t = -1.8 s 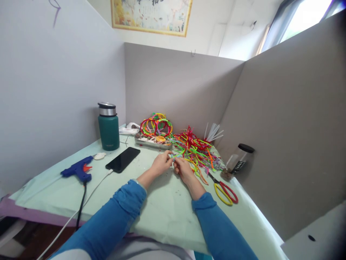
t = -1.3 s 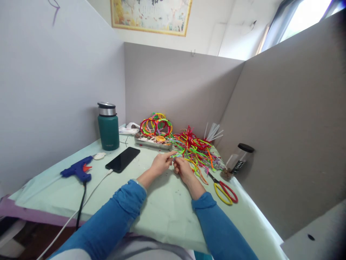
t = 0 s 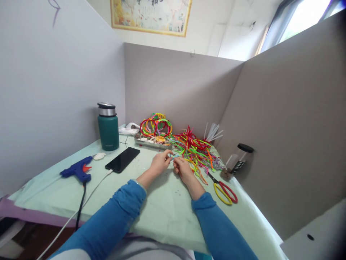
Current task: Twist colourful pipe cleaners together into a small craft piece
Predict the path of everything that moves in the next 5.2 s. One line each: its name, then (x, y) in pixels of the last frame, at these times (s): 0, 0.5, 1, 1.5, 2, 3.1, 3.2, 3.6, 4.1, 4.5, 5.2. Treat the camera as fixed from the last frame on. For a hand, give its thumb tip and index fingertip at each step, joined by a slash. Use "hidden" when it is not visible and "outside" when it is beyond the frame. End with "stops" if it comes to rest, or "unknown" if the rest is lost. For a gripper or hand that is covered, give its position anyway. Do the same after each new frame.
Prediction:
left hand: (172, 158)/(173, 155) (173, 158)/(173, 156) (174, 158)/(173, 158) (174, 159)/(173, 162) (173, 161)/(172, 164) (173, 162)/(172, 168) (173, 161)/(172, 167) (172, 159)/(171, 164) (173, 158)/(172, 163) (173, 160)/(174, 163) (171, 158)/(170, 162)

